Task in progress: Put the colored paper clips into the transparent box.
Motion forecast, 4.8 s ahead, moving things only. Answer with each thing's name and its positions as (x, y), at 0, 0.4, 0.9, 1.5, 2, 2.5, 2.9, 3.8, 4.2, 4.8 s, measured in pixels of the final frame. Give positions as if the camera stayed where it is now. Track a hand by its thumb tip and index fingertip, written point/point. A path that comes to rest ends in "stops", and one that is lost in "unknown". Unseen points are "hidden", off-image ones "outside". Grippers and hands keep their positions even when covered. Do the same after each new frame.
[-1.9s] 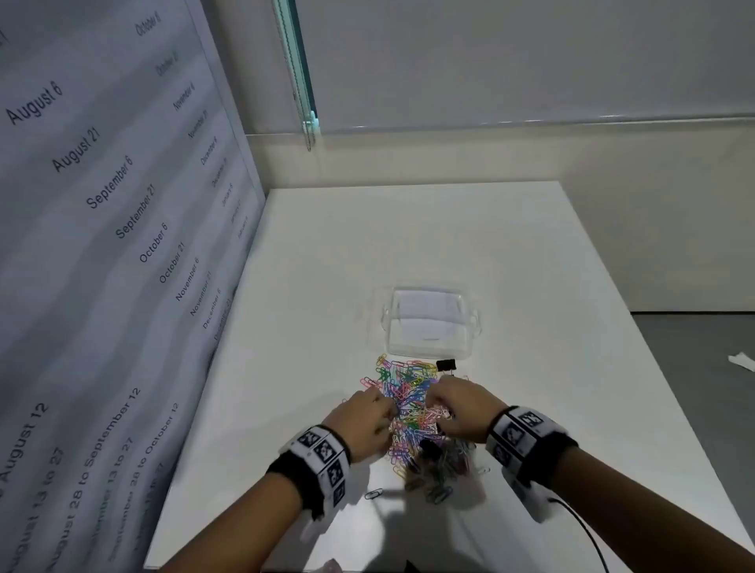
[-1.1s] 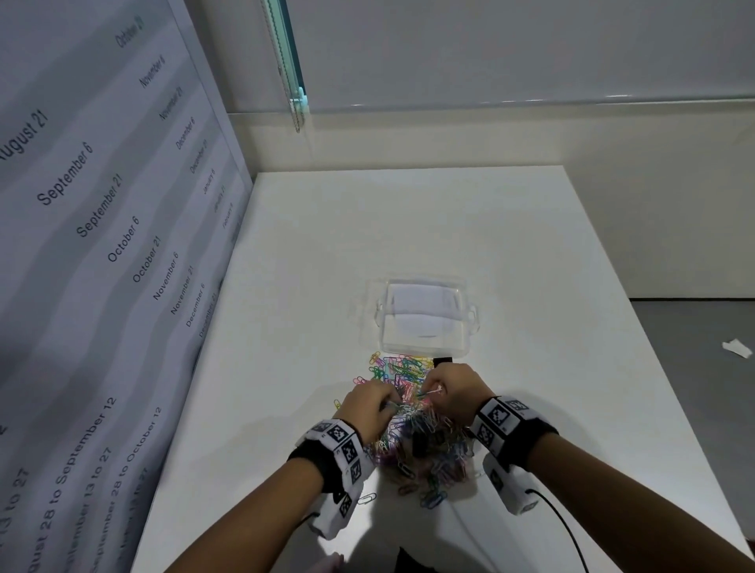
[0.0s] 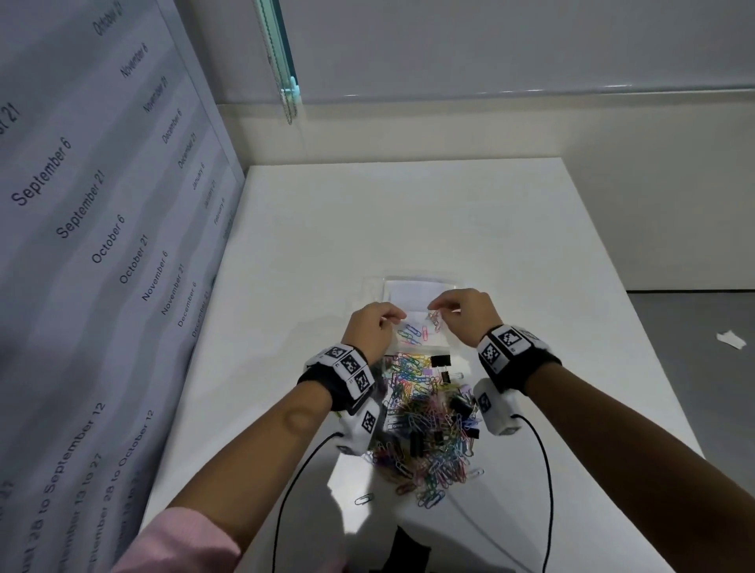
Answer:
colored paper clips: (419, 327) (410, 415) (403, 408) (404, 390) (418, 327) (423, 430) (423, 430) (400, 401) (412, 406) (421, 421)
left hand: (382, 321)/(401, 317) (378, 399)/(375, 357) (398, 428)/(397, 399) (385, 373)/(391, 370) (394, 316)/(407, 310) (389, 357)/(406, 347) (389, 384)/(402, 367) (381, 407)/(382, 369) (402, 423)/(408, 387) (389, 378)/(392, 381)
right hand: (448, 311)/(431, 312) (439, 362)/(426, 368) (411, 421)/(408, 408) (424, 407)/(415, 399) (438, 324)/(432, 322) (456, 329)/(434, 314) (449, 361)/(434, 357) (411, 412)/(401, 366) (429, 407)/(420, 400) (443, 340)/(433, 343)

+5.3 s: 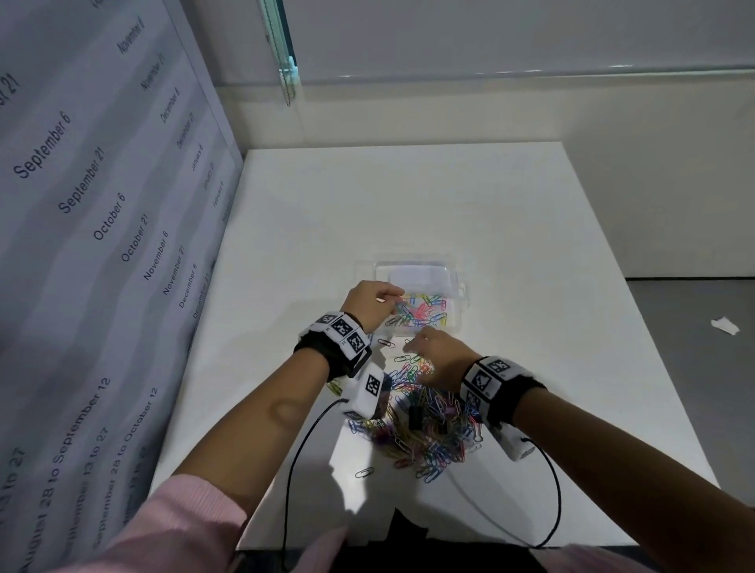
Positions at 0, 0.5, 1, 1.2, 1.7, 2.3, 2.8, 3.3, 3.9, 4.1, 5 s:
colored paper clips: (419, 408) (403, 390) (426, 411) (425, 409) (419, 408) (426, 409) (433, 419) (421, 409) (428, 416) (415, 336) (435, 426)
left hand: (389, 300)/(400, 294) (395, 397)/(391, 344) (389, 382)/(398, 373) (383, 374)/(394, 374) (395, 319)/(401, 319) (399, 384)/(401, 357) (395, 387)/(400, 370) (389, 381)/(394, 373) (385, 379)/(391, 376) (397, 343)/(402, 341) (403, 363)/(412, 363)
right hand: (416, 380)/(407, 349) (414, 378)/(408, 379) (435, 308)/(426, 310) (441, 294)/(424, 293) (423, 402)/(415, 364) (430, 367)/(423, 369) (439, 301)/(429, 304) (438, 413)/(420, 371) (437, 361)/(425, 362) (429, 331)/(421, 328) (446, 363)/(433, 367)

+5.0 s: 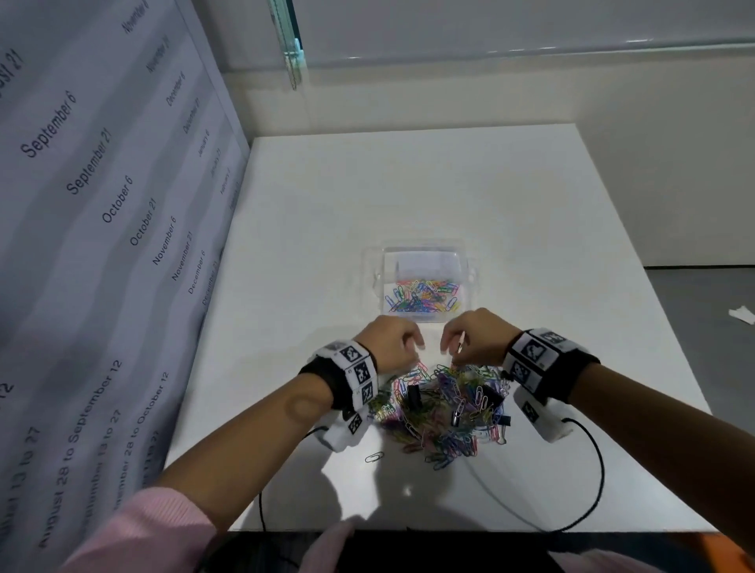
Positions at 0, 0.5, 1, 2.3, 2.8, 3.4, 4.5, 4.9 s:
black binder clip: (413, 397) (413, 397) (408, 394) (324, 371) stops
small purple binder clip: hidden hidden hidden hidden hidden hidden (399, 363) (337, 340)
left hand: (413, 347)/(422, 348) (418, 408)/(419, 378) (405, 398)/(416, 383) (391, 377)/(395, 359) (455, 406)/(452, 392) (463, 418)/(452, 391) (398, 369)/(406, 363) (332, 336)/(338, 337)
right hand: (457, 347)/(444, 352) (501, 408)/(478, 388) (507, 397)/(500, 376) (470, 404)/(471, 403) (500, 379)/(500, 375) (476, 397)/(456, 377) (474, 387)/(463, 393) (493, 356)/(488, 356)

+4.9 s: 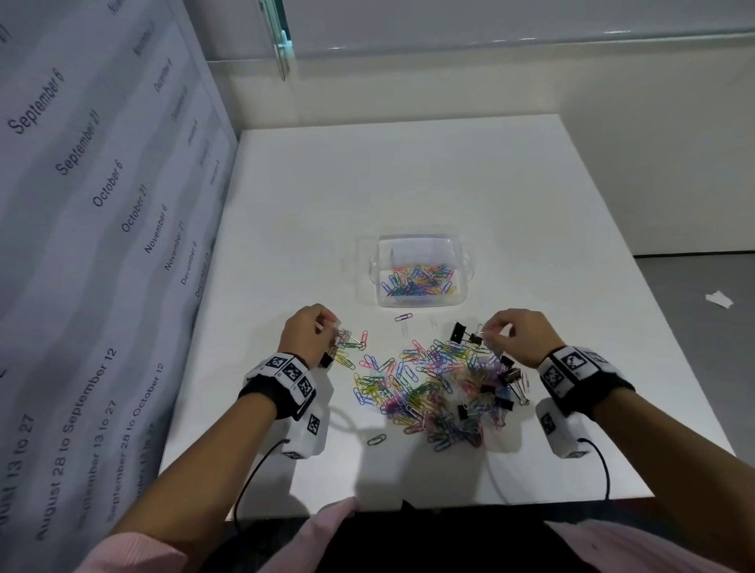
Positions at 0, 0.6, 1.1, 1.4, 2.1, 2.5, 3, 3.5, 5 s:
colored paper clips: (427, 390) (419, 375) (424, 367) (418, 362) (438, 363) (437, 371) (441, 375) (444, 382) (433, 383)
small purple binder clip: (486, 332) (502, 332) stops
left hand: (330, 322)/(336, 322) (396, 409)/(383, 353) (416, 378)/(416, 357) (393, 353)/(399, 354) (407, 355)/(401, 352) (397, 305)/(400, 311) (400, 278)/(407, 274) (414, 365)/(411, 316) (386, 330)/(395, 336)
right hand: (490, 335)/(485, 336) (445, 374)/(437, 346) (438, 369)/(435, 366) (429, 374)/(428, 344) (447, 290)/(437, 288) (444, 290)/(428, 287) (433, 301)/(426, 298) (442, 299)/(429, 301) (443, 387)/(420, 341)

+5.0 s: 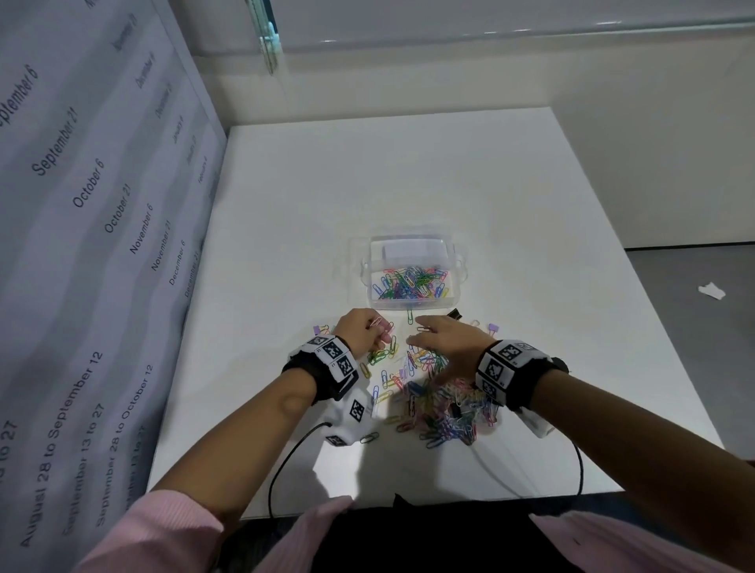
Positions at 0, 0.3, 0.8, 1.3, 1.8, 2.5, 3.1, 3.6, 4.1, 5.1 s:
colored paper clips: (425, 380) (426, 387) (415, 284) (441, 389) (416, 380) (433, 398) (440, 403) (440, 403) (440, 403) (435, 394)
left hand: (378, 327)/(387, 334) (389, 320)/(399, 316) (382, 290)/(400, 281) (399, 348)/(411, 317) (398, 397)/(409, 355) (383, 350)/(392, 343) (386, 273)/(399, 274) (393, 313)/(413, 303) (390, 330)/(403, 315) (396, 370)/(405, 365)
right hand: (435, 384)/(412, 338) (436, 362)/(426, 362) (440, 283)/(429, 285) (440, 309)/(430, 319) (437, 405)/(425, 362) (438, 317)/(427, 310) (433, 317)/(418, 308) (421, 332)/(410, 302) (441, 321)/(431, 303) (453, 362)/(443, 364)

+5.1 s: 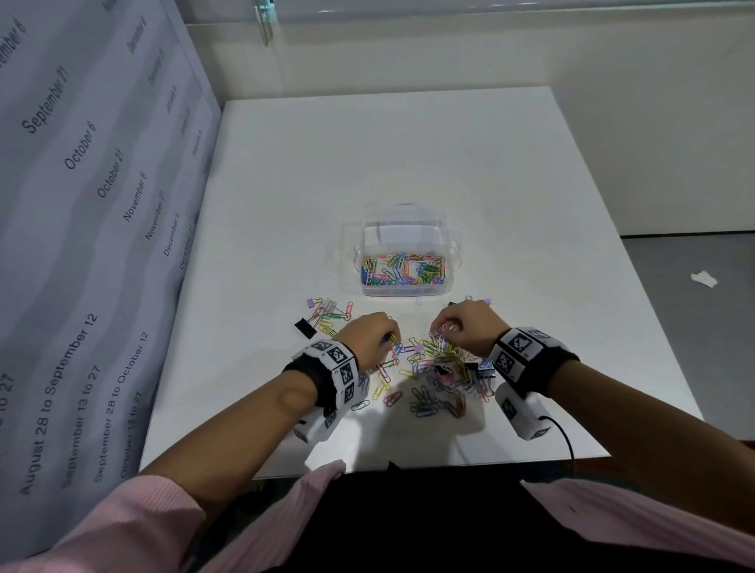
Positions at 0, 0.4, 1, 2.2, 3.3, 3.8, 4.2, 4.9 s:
colored paper clips: (425, 364) (418, 363) (404, 265) (423, 370) (432, 369) (404, 372) (404, 372) (398, 367)
left hand: (387, 341)/(397, 337) (384, 309)/(392, 312) (368, 262)/(383, 259) (402, 339)/(404, 345) (405, 333)/(404, 334) (349, 305)/(352, 307) (366, 358)/(369, 344) (362, 357)/(375, 349)
right hand: (444, 333)/(434, 335) (438, 357)/(431, 342) (433, 263)/(423, 264) (420, 363)/(417, 302) (428, 256)/(415, 256) (398, 337)/(383, 316) (413, 344)/(402, 333) (416, 353)/(408, 351)

